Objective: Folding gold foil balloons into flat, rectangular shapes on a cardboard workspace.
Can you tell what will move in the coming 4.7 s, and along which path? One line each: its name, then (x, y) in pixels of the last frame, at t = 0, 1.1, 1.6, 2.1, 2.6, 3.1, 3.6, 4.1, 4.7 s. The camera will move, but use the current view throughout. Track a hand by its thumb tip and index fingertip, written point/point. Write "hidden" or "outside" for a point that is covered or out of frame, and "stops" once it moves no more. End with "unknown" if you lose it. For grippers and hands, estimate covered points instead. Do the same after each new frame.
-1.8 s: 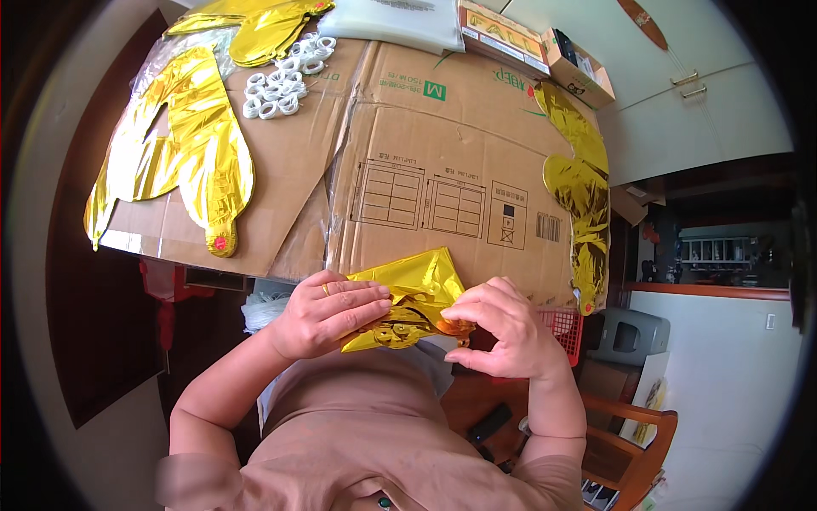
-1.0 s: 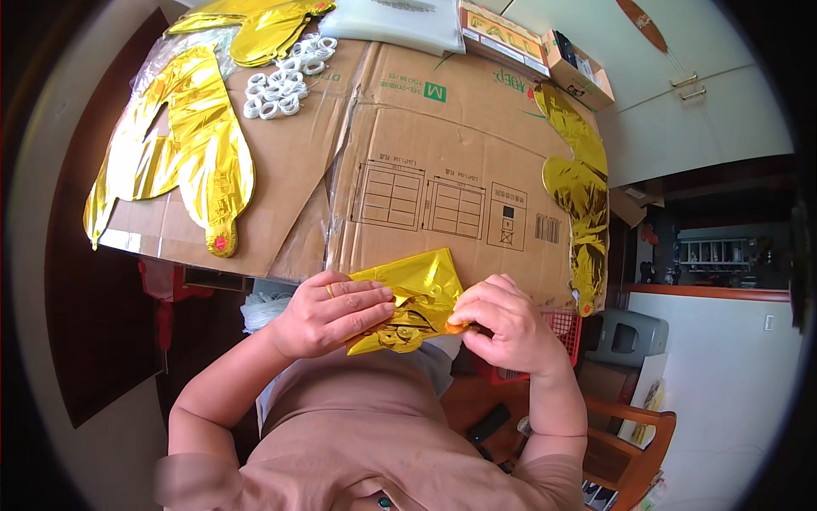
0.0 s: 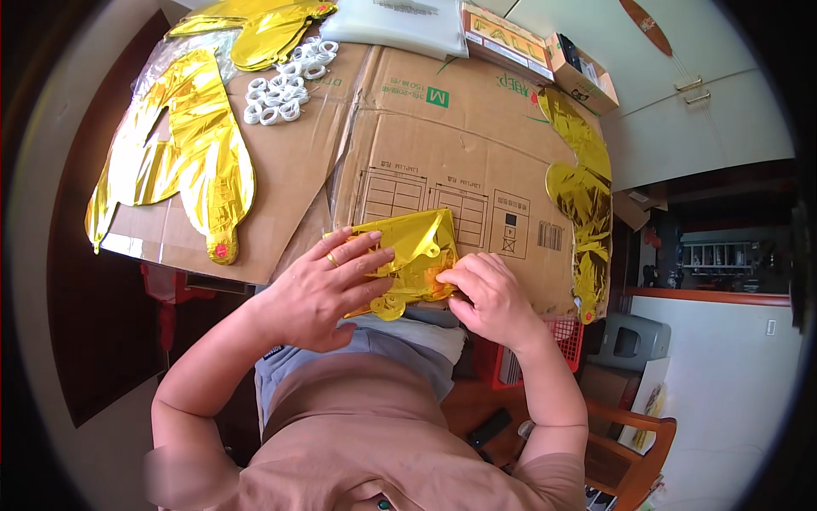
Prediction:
folded gold foil balloon: (408, 258) (396, 257) (396, 258) (396, 259) (397, 257) (397, 257) (397, 257) (396, 257) (412, 214)
left hand: (352, 325)/(388, 281) (386, 307)/(382, 293) (387, 298)/(382, 287) (378, 290)/(385, 282) (374, 313)/(388, 290) (372, 315)/(390, 292) (371, 321)/(396, 291) (368, 317)/(397, 293) (379, 260)/(409, 241)
right hand: (450, 298)/(447, 282) (442, 296)/(449, 273) (442, 290)/(449, 280) (435, 283)/(449, 271) (429, 293)/(431, 281) (435, 290)/(437, 278) (422, 306)/(425, 279) (426, 308)/(420, 278) (444, 266)/(441, 240)

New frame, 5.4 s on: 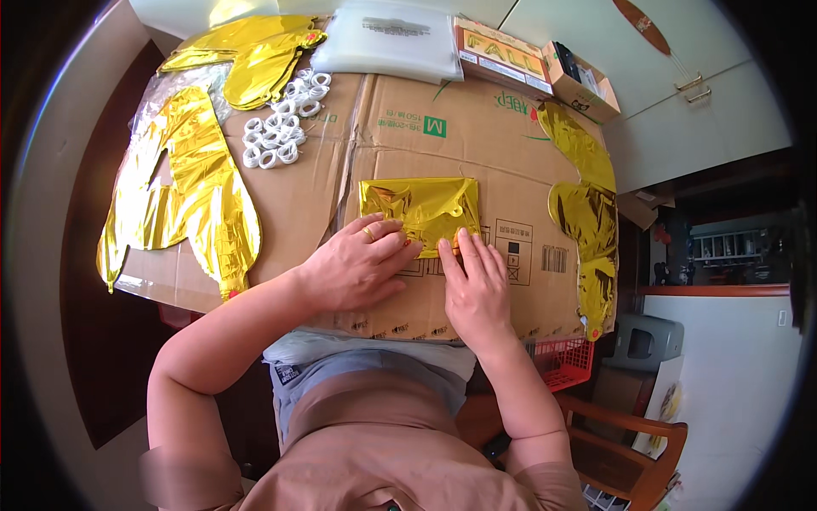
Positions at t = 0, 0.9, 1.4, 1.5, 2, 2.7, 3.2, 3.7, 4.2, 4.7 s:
folded gold foil balloon: (420, 217) (420, 217) (418, 209) (419, 206) (416, 193) (413, 213) (432, 288) (431, 266) (438, 260) (437, 258)
left hand: (397, 286)/(418, 246) (388, 275)/(406, 241) (384, 258)/(406, 234) (386, 255)/(407, 232) (388, 244)/(405, 224) (384, 247)/(403, 230) (411, 255)/(408, 254) (402, 231)/(394, 222) (431, 295)/(443, 247) (428, 293)/(438, 238)
right hand: (454, 271)/(446, 241) (453, 264)/(454, 240) (465, 245)/(459, 224) (465, 241)/(459, 223) (458, 222)/(457, 209) (454, 239)/(452, 230) (463, 252)/(461, 259) (468, 243)/(466, 230) (472, 235)/(478, 216) (432, 273)/(456, 218)

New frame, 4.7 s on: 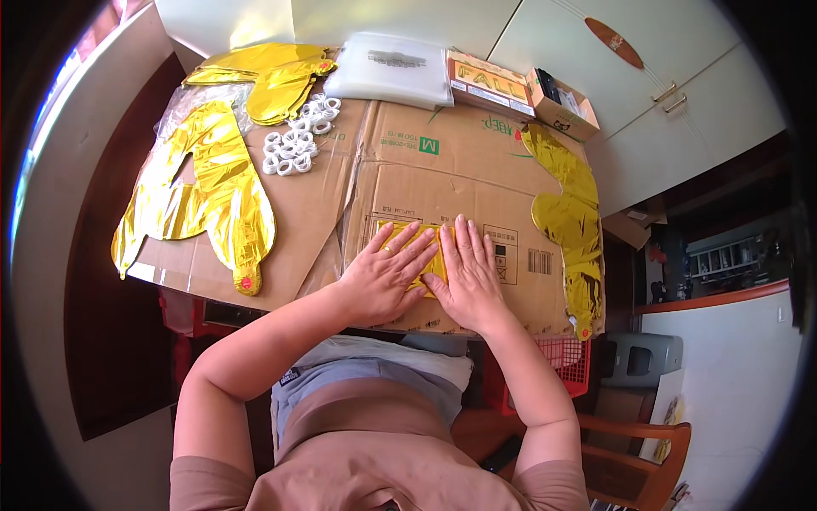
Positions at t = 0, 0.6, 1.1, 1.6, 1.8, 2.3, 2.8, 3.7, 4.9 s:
left hand: (422, 292)/(431, 242) (411, 283)/(412, 230) (410, 283)/(412, 232) (374, 285)/(349, 230) (396, 288)/(384, 232) (401, 287)/(399, 245) (408, 272)/(419, 235) (420, 282)/(426, 235) (345, 289)/(316, 223)
right hand: (427, 275)/(447, 225) (481, 248)/(496, 213) (436, 267)/(457, 224) (433, 273)/(463, 228) unknown

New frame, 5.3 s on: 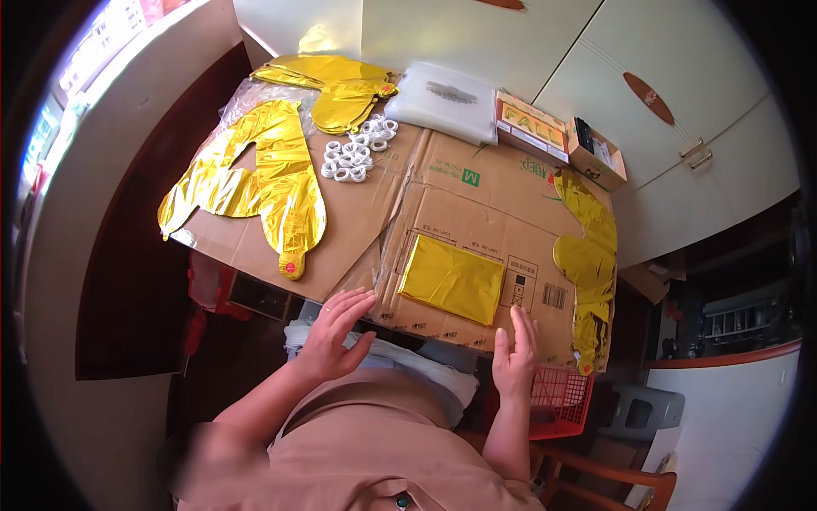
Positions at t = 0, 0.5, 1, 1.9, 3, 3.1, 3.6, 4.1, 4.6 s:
folded gold foil balloon: (452, 280) (452, 280) (452, 280) (455, 280) (438, 316) (440, 319) (441, 320) (446, 310) (449, 297)
left hand: (370, 335)/(374, 298) (382, 310)/(391, 279) (410, 341)/(432, 312) (430, 299)/(441, 257) (399, 324)/(416, 299) (402, 324)/(411, 315) (403, 326)/(411, 316) (396, 309)/(400, 302) (394, 311)/(406, 290)
right hand: (500, 331)/(516, 308) (489, 329)/(510, 303) (493, 321)/(507, 291) (491, 280)/(498, 260) (473, 367)/(474, 359) (471, 370)/(474, 359) (480, 343)/(486, 332) (481, 340)/(488, 331) (484, 337)/(488, 329)

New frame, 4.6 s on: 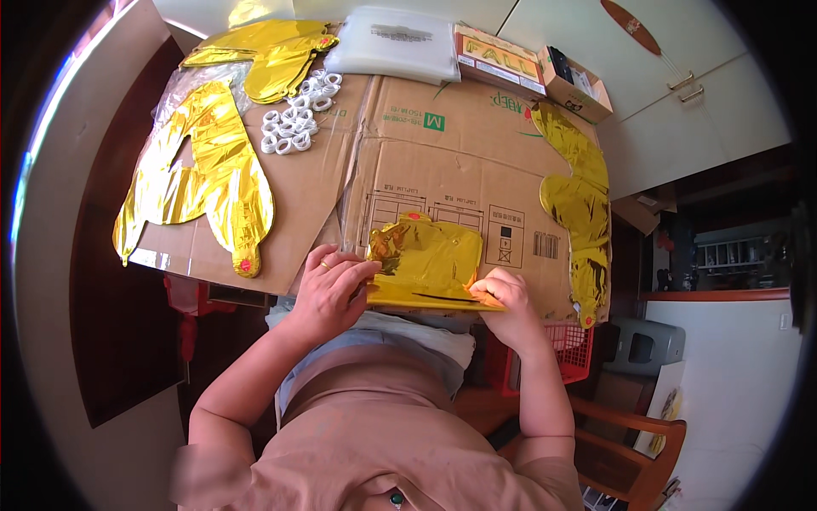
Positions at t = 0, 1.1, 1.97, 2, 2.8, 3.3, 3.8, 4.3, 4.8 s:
folded gold foil balloon: (426, 263) (429, 248) (427, 249) (426, 249) (419, 250) (406, 257) (403, 259) (399, 259) (392, 252)
left hand: (368, 289)/(375, 265) (371, 274)/(361, 224) (365, 277)/(358, 229) (364, 278)/(358, 230) (359, 285)/(366, 247) (364, 306)/(350, 253) (370, 307)/(355, 257) (371, 308)/(355, 258) (443, 326)/(432, 256)
right hand: (472, 301)/(476, 292) (471, 281)/(481, 297) (475, 278)/(479, 292) (475, 277)/(480, 292) (472, 271)/(485, 265) (423, 267)/(449, 218) (416, 271)/(444, 223) (415, 270)/(441, 222) (418, 268)/(436, 222)

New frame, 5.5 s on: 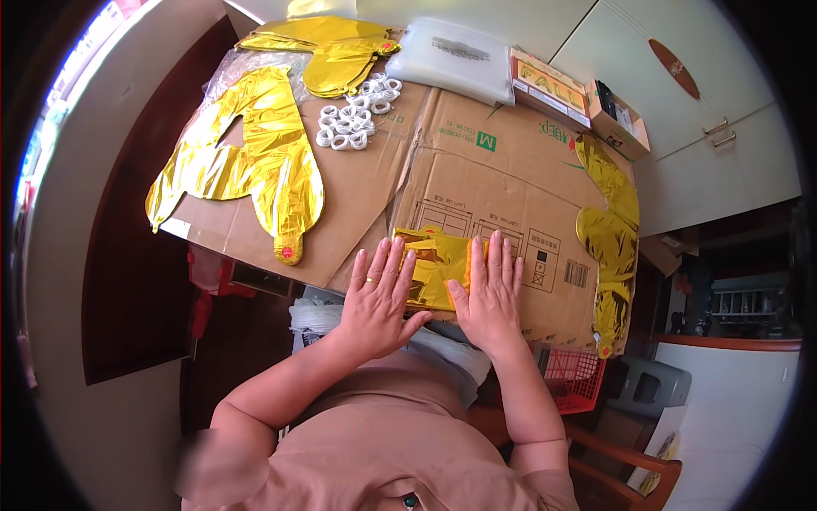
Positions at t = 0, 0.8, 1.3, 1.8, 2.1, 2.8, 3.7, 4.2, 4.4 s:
folded gold foil balloon: (435, 270) (432, 272) (448, 273) (451, 274) (451, 275) (444, 274) (424, 314) (417, 324) (415, 326)
left hand: (427, 314)/(407, 252) (420, 314)/(398, 252) (430, 299)/(427, 248) (430, 293)/(454, 258) (432, 297)/(454, 257) (435, 299)/(426, 238) (393, 331)/(396, 321) (402, 331)/(412, 324) (400, 331)/(408, 324)
right hand: (453, 281)/(481, 238) (437, 279)/(471, 234) (511, 278)/(520, 254) (494, 287)/(497, 258) (494, 290)/(502, 261) (449, 287)/(486, 245) (442, 328)/(469, 278) (425, 311)/(426, 292) (423, 315)/(424, 300)

